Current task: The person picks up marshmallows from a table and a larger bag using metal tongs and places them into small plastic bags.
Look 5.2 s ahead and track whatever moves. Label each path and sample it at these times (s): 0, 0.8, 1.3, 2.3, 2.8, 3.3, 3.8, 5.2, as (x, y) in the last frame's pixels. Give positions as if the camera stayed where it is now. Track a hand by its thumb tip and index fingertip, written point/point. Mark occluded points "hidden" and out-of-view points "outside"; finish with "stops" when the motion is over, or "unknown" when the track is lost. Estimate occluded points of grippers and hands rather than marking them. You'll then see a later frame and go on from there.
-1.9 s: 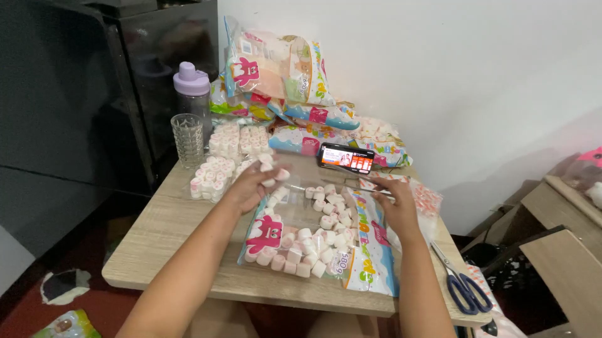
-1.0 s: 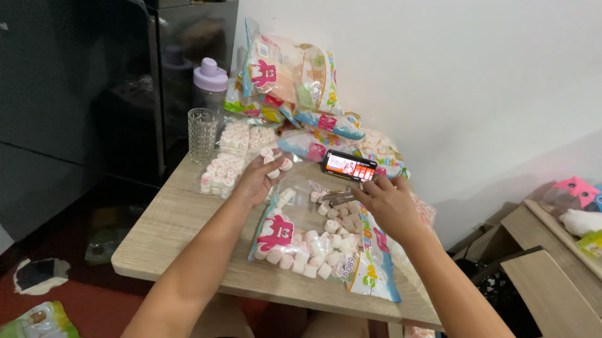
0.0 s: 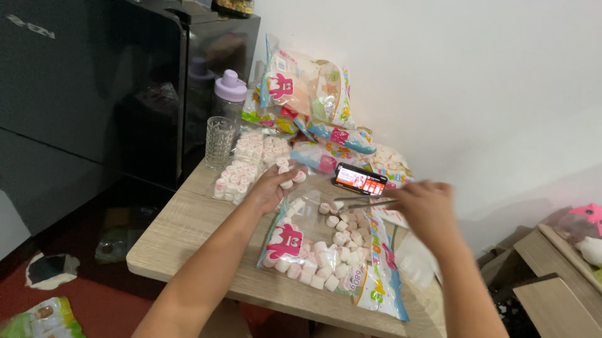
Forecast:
metal tongs: (369, 202) (364, 186) (389, 176) (385, 169) (400, 166) (350, 210) (351, 208) (374, 190)
small clear bag of marshmallows: (290, 175) (303, 186) (297, 181) (301, 185) (302, 185) (289, 172) (289, 175) (299, 187)
pink and white marshmallow: (337, 205) (325, 176) hidden hidden hidden hidden hidden hidden
pink and white marshmallow: hidden hidden hidden hidden hidden hidden (328, 207) (340, 175)
left hand: (297, 171)/(294, 164) (308, 187)/(310, 173) (299, 172)/(299, 171) (306, 175)/(306, 172) (305, 174)/(305, 172) (294, 162)/(291, 158) (292, 165)/(291, 161) (303, 175)/(307, 173)
right hand: (388, 206)/(388, 194) (380, 196)/(381, 184) (397, 186)/(399, 176) (358, 189)/(387, 166) (402, 183)/(406, 177) (364, 220)/(373, 221) (368, 222)/(375, 218) (393, 203)/(396, 193)

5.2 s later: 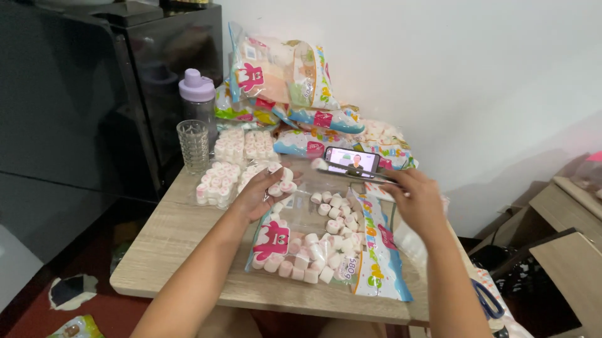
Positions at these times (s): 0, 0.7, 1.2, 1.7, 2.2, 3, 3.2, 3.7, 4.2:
metal tongs: (359, 174) (331, 171) (331, 175) (378, 163) (396, 163) (384, 170) stops
small clear bag of marshmallows: (281, 182) (283, 183) (285, 182) (271, 173) stops
pink and white marshmallow: (319, 164) (289, 164) (287, 167) hidden hidden hidden hidden hidden hidden
left hand: (283, 170)/(289, 166) (284, 171)/(290, 173) (291, 178)/(292, 176) (266, 156)/(276, 160) (260, 153)/(268, 154) (261, 151)/(269, 153) (261, 151)/(269, 154) stops
right hand: (381, 185)/(383, 174) (358, 184)/(360, 172) (350, 185)/(352, 173) (392, 180)/(397, 172) (404, 181)/(413, 176) (392, 184)/(399, 178) stops

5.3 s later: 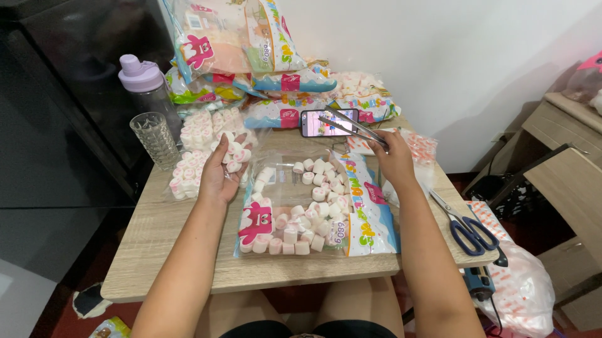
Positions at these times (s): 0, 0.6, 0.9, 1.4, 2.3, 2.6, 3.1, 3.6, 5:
metal tongs: (357, 128) (357, 128) (356, 128) (354, 127) (332, 162) (329, 165) (321, 164) (330, 131) (352, 117)
small clear bag of marshmallows: (237, 153) (237, 153) (237, 153) (239, 153) (239, 154) (239, 155) (239, 154) (241, 160) (248, 162)
pink and white marshmallow: hidden hidden hidden hidden (293, 177) (293, 177) (292, 171) (279, 136) (259, 168)
left hand: (227, 135)/(237, 135) (227, 135)/(236, 136) (227, 135)/(236, 136) (228, 135)/(238, 136) (230, 135)/(238, 138) (231, 136)/(240, 138) (230, 136)/(238, 138) (238, 140)/(245, 146) (240, 149)/(251, 146)
right hand: (368, 142)/(373, 132) (367, 142)/(373, 132) (367, 141)/(373, 132) (367, 140)/(373, 133) (352, 169)/(355, 159) (348, 168)/(351, 159) (341, 164)/(341, 155) (357, 133)/(354, 120) (372, 132)/(376, 116)

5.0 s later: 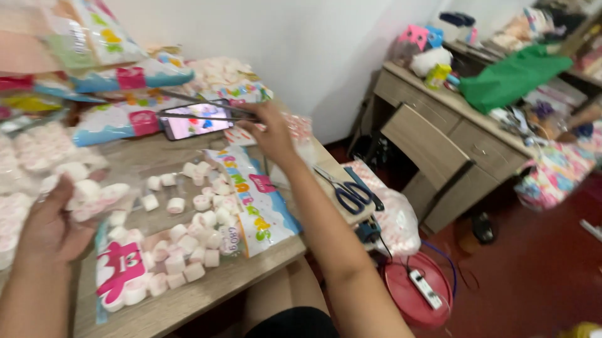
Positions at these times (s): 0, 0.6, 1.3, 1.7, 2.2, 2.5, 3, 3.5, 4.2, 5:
metal tongs: (212, 110) (214, 136) (211, 168) (214, 177) (207, 188) (208, 186) (224, 154) (180, 156) (208, 133) (199, 177)
small clear bag of marshmallows: (89, 192) (94, 188) (97, 197) (91, 194) (91, 193) (93, 192) (93, 193) (108, 193) (101, 190) (82, 188)
pink and white marshmallow: (113, 193) (117, 191) (124, 191) (122, 191) (122, 189) (124, 188) (125, 188) hidden hidden hidden
pink and white marshmallow: (175, 206) (175, 206) (175, 206) (175, 206) (175, 206) (176, 209) (177, 166) (129, 174) (123, 174) hidden
left hand: (67, 178)/(88, 170) (69, 180)/(92, 172) (69, 179)/(89, 171) (66, 177)/(86, 170) (67, 177)/(87, 169) (68, 176)/(88, 168) (70, 175)/(91, 168) (85, 179)/(99, 174) (78, 177)/(91, 175) (77, 179)/(69, 179)
right hand: (238, 123)/(238, 105) (236, 144)/(234, 130) (236, 164)/(231, 152) (235, 167)/(229, 157) (227, 177)/(222, 166) (229, 176)/(224, 166) (246, 151)/(241, 140) (209, 149)/(203, 135) (237, 131)/(230, 115) (220, 168)/(217, 158)

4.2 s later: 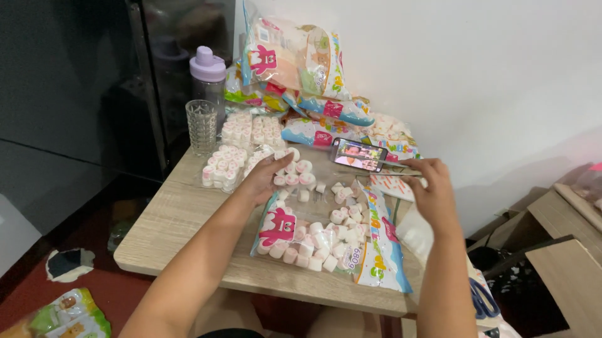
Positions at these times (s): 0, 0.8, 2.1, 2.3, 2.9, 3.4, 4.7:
metal tongs: (379, 168) (349, 196) (371, 169) (353, 158) (394, 138) (347, 197) (364, 170)
small clear bag of marshmallows: (294, 170) (292, 164) (295, 169) (294, 169) (279, 149) (279, 150) (291, 167)
pink and white marshmallow: hidden (317, 204) (331, 161) (312, 154) hidden hidden hidden
pink and white marshmallow: hidden hidden hidden hidden hidden (319, 189) (317, 173)
left hand: (291, 156)/(294, 159) (296, 157)/(289, 154) (299, 166)/(293, 158) (300, 166)/(294, 157) (277, 144)/(281, 136) (276, 144)/(276, 141) (293, 161)/(295, 151)
right hand: (403, 177)/(404, 163) (369, 197)/(370, 189) (396, 177)/(399, 167) (375, 165)/(379, 157) (417, 149)/(424, 134) (366, 202)/(369, 192) (393, 170)/(391, 159)

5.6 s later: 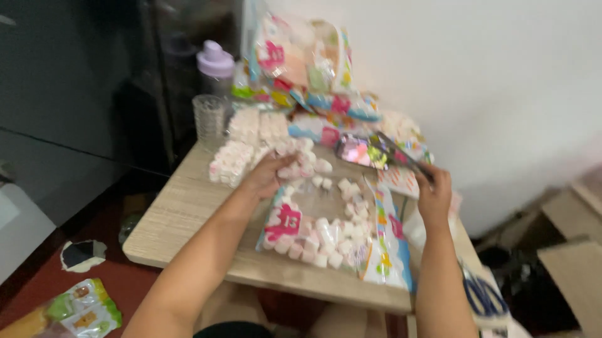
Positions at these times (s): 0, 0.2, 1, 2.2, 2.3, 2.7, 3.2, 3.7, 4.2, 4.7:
metal tongs: (404, 157) (405, 157) (395, 161) (332, 190) (332, 197) (355, 202) (343, 199) (382, 178) (368, 179) (374, 175)
small clear bag of marshmallows: (299, 160) (301, 161) (301, 161) (301, 162) (301, 161) (302, 163) (303, 161) (306, 171) (307, 175) (307, 176)
pink and white marshmallow: hidden hidden hidden hidden (307, 202) (307, 202) (320, 199) (332, 171) (322, 179) (323, 180)
left hand: (296, 157)/(297, 150) (296, 155)/(300, 144) (297, 155)/(299, 144) (297, 156)/(301, 145) (297, 156)/(301, 146) (298, 157)/(301, 147) (297, 157)/(301, 146) (300, 167)/(304, 156) (305, 174)/(307, 161) (304, 174)/(307, 162)
right hand: (416, 172)/(424, 165) (418, 175)/(425, 166) (409, 177)/(415, 167) (349, 196)/(352, 188) (351, 200)/(352, 190) (375, 206)/(376, 194) (362, 203)/(362, 194) (408, 185)/(408, 171) (397, 182)/(394, 170) (400, 178)/(397, 161)

